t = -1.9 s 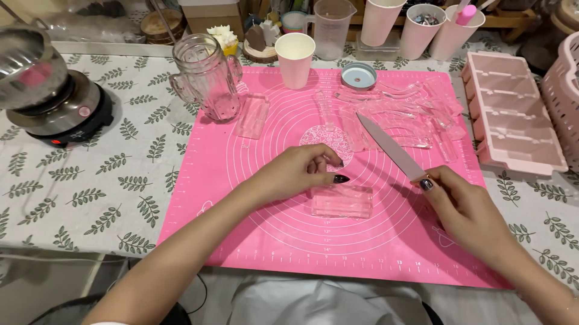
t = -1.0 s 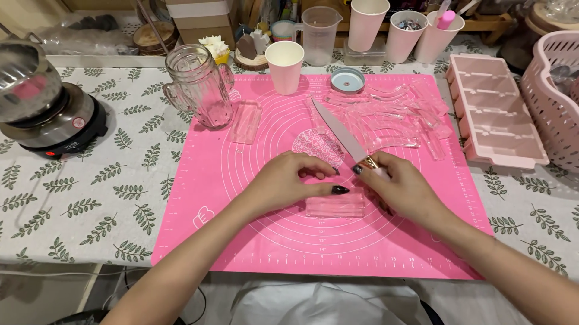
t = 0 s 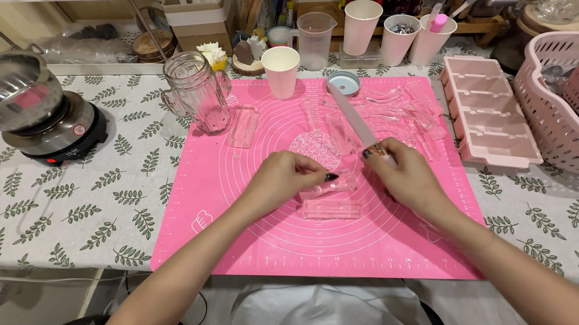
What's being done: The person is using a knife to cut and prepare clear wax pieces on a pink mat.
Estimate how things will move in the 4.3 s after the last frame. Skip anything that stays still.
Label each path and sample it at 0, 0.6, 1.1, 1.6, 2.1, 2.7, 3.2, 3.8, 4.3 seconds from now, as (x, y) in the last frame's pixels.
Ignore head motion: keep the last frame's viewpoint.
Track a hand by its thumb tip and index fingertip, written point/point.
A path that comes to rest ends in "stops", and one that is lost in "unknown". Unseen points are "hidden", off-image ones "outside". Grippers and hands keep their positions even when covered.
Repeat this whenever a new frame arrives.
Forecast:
pink kitchen knife: (371, 143) (395, 153) (393, 170) (401, 171) (419, 163) (387, 179) (399, 161) (461, 170) (442, 180)
clear wax slab: (327, 185) (286, 151) (281, 151) stops
clear wax strip: (331, 209) (331, 209) (330, 211) (336, 205) (338, 186) (329, 194) (329, 192) (339, 188) (337, 198)
left hand: (321, 178)/(323, 176) (274, 143)/(276, 148) (331, 222)/(325, 193) (342, 204)/(346, 193) (338, 193)/(342, 178) (319, 214)/(311, 161) (339, 210)/(306, 138) (351, 204)/(337, 134) (343, 229)/(337, 145)
right hand: (368, 156)/(372, 158) (396, 169)/(395, 166) (392, 183)/(390, 184) (399, 183)/(400, 184) (423, 170)/(418, 176) (397, 188)/(397, 172) (404, 166)/(406, 160) (471, 181)/(471, 165) (452, 189)/(454, 178)

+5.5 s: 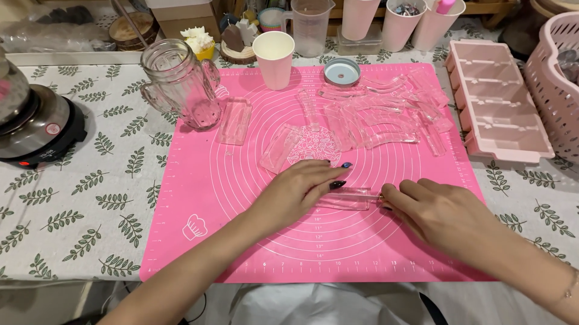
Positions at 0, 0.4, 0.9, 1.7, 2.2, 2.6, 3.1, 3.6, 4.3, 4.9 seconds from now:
pink kitchen knife: (373, 198) (368, 190) (368, 182) (370, 193) (364, 207) (380, 202) (425, 203) (475, 206) (480, 243) (480, 243)
clear wax strip: (342, 200) (343, 199) (343, 196) (344, 199) (341, 201) (339, 201) (340, 200) (347, 207) (341, 212) (337, 218)
clear wax strip: hidden hidden hidden hidden hidden hidden hidden (350, 195) (338, 193) (327, 177)
left hand: (332, 186)/(344, 169) (331, 193)/(346, 178) (329, 192)/(345, 179) (330, 192)/(343, 180) (334, 230)/(342, 169) (328, 215)/(332, 168) (330, 213)/(334, 172) (329, 229)/(353, 202) (319, 231)/(326, 200) (318, 239)/(320, 207)
right hand: (390, 216)/(384, 193) (389, 215)/(381, 193) (386, 212)/(380, 196) (382, 211)/(381, 198) (383, 214)/(381, 197) (396, 215)/(393, 195) (443, 219)/(432, 197) (482, 216)/(483, 202) (375, 205)/(371, 179) (355, 173)/(342, 152)

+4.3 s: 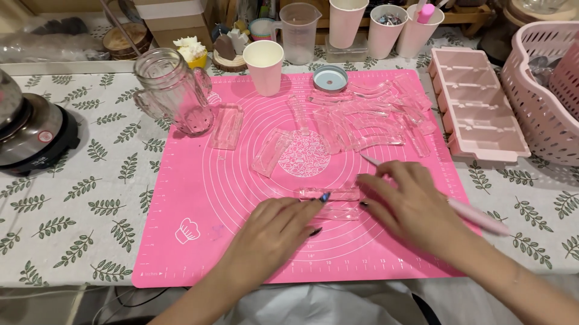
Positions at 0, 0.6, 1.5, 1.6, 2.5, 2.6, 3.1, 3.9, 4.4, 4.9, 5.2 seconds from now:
pink kitchen knife: (454, 206) (454, 206) (454, 206) (454, 206) (454, 206) (454, 206) (454, 206) (454, 206) (437, 194) (406, 185) (356, 184)
clear wax slab: (271, 153) (271, 153) (271, 153) (271, 153) (282, 165) (310, 168) (392, 177) (329, 195) stops
clear wax strip: (333, 213) (331, 218) (327, 222) (325, 224) (215, 207) (200, 169) (291, 138) (296, 143) stops
clear wax strip: (330, 194) (319, 178) (272, 117) (273, 119) (279, 118) stops
left hand: (312, 231)/(318, 201) (311, 239)/(313, 208) (303, 233)/(300, 201) (299, 233)/(294, 198) (213, 211)/(208, 163) (202, 180)/(188, 136) (280, 140)/(273, 119) (318, 212)/(321, 157) (315, 218)/(307, 161) (316, 214)/(304, 158) (313, 212)/(303, 159)
right hand: (366, 206)/(362, 180) (346, 174)/(333, 154) (292, 128)/(285, 117) (297, 133)/(286, 122) (296, 166)/(292, 150) (316, 175)/(309, 149) (396, 181)/(396, 156) (355, 190)/(350, 187) (449, 211)/(457, 196) (422, 198)/(414, 180) (373, 197)/(367, 179)

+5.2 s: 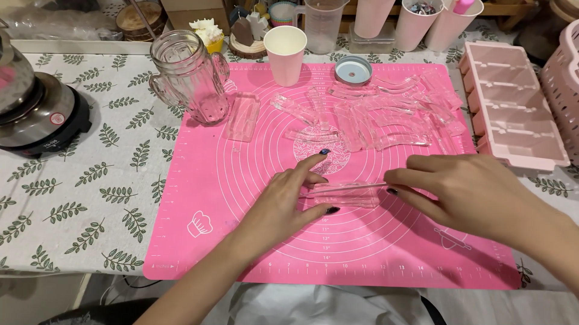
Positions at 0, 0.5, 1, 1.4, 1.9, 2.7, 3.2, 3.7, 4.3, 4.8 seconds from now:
pink kitchen knife: (382, 185) (367, 183) (371, 184) (376, 185) (380, 187) (386, 192) (383, 192) (378, 194) (380, 198) (386, 196)
left hand: (331, 211)/(323, 154) (330, 210)/(324, 157) (325, 188)/(334, 169) (327, 194)/(341, 181) (329, 190)/(340, 180) (328, 194)/(342, 180) (331, 196)/(344, 154) (343, 212)/(345, 174) (339, 213)/(344, 185) (338, 214)/(343, 184)
right hand: (397, 198)/(391, 179) (387, 201)/(373, 179) (390, 205)/(374, 184) (387, 204)/(380, 180) (384, 202)/(391, 189) (384, 201)/(391, 193) (385, 203)/(388, 192) (383, 204)/(388, 192) (387, 206)/(391, 192) (392, 206)/(394, 192)

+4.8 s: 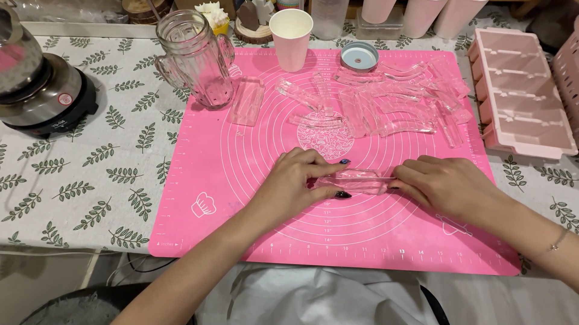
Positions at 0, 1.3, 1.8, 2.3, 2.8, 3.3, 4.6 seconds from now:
pink kitchen knife: (387, 179) (456, 175) (458, 175) (466, 179) stops
clear wax slab: (353, 183) (351, 181) (349, 184) (344, 197) (346, 201) (348, 196) (336, 131)
clear wax strip: hidden hidden (352, 173) (348, 174) (346, 172) (284, 128) (286, 133)
left hand: (339, 197)/(344, 167) (343, 191)/(346, 153) (344, 211)/(348, 151) (336, 180)/(346, 151) (334, 178)/(342, 149) (295, 130)/(279, 92) (263, 116)/(226, 78)
right hand: (393, 190)/(396, 177) (478, 181)/(470, 168) (421, 193)/(429, 167) (365, 213)/(356, 197) (365, 220)/(362, 194) (361, 211)/(368, 180) (329, 134)/(336, 120)

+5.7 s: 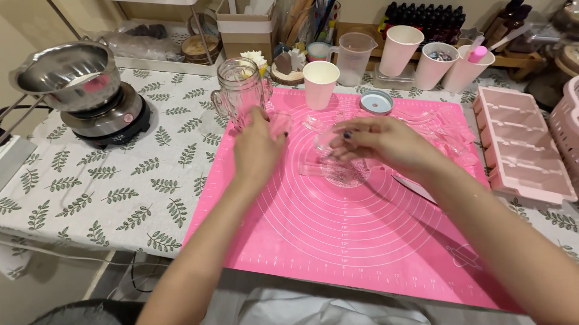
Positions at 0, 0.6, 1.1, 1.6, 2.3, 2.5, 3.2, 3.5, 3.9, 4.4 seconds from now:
clear wax slab: (327, 140) (289, 124) (285, 133) (281, 142) stops
thick clear wax block: (278, 128) (222, 137) (264, 160) (358, 215) stops
tiny wax scrap: hidden hidden hidden hidden (266, 160) (262, 153) (323, 76) hidden hidden hidden
left hand: (282, 134)/(259, 114) (211, 140)/(208, 141) (248, 175)/(227, 159) (345, 230)/(347, 180) (266, 160)/(257, 133) (262, 155)/(255, 128) (321, 74)/(323, 55) (321, 65)/(325, 58) (326, 70)/(327, 56) (332, 74)/(334, 61)
right hand: (352, 135)/(337, 129) (293, 128)/(292, 114) (300, 130)/(288, 133) (379, 238)/(364, 206) (372, 232)/(367, 201) (373, 230)/(367, 196) (375, 235)/(367, 197) (374, 232)/(370, 204) stops

